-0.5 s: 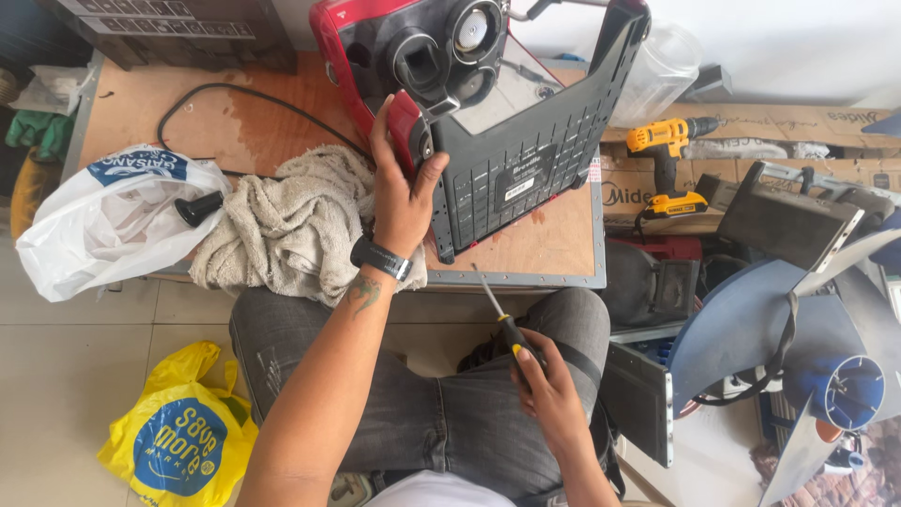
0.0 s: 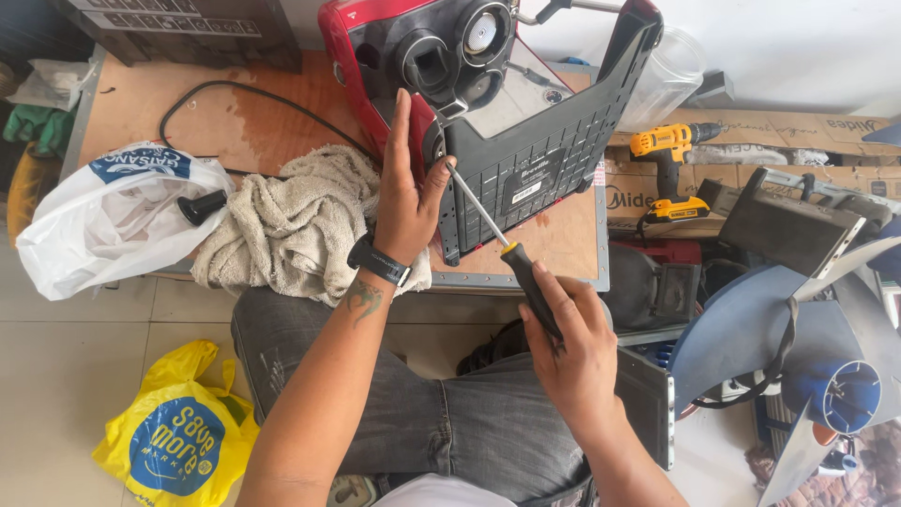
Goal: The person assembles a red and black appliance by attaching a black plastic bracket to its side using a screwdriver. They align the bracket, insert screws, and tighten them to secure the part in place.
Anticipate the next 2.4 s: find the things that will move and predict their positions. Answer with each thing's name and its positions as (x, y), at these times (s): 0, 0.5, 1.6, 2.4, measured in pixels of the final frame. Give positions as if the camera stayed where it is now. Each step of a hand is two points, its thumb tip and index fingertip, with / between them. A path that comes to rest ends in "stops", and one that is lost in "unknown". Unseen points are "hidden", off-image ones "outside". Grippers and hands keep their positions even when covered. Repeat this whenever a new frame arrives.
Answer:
black and yellow screwdriver: (515, 258) (511, 245) (495, 238) (507, 237)
red and black espresso machine: (493, 115) (487, 114) (452, 115) (446, 112)
left hand: (453, 162)/(400, 97) (448, 160)/(400, 97) (437, 157)/(422, 103) (433, 160)/(417, 102)
right hand: (526, 309)/(539, 264) (528, 303)/(536, 254) (513, 294)/(566, 253) (542, 283)/(584, 243)

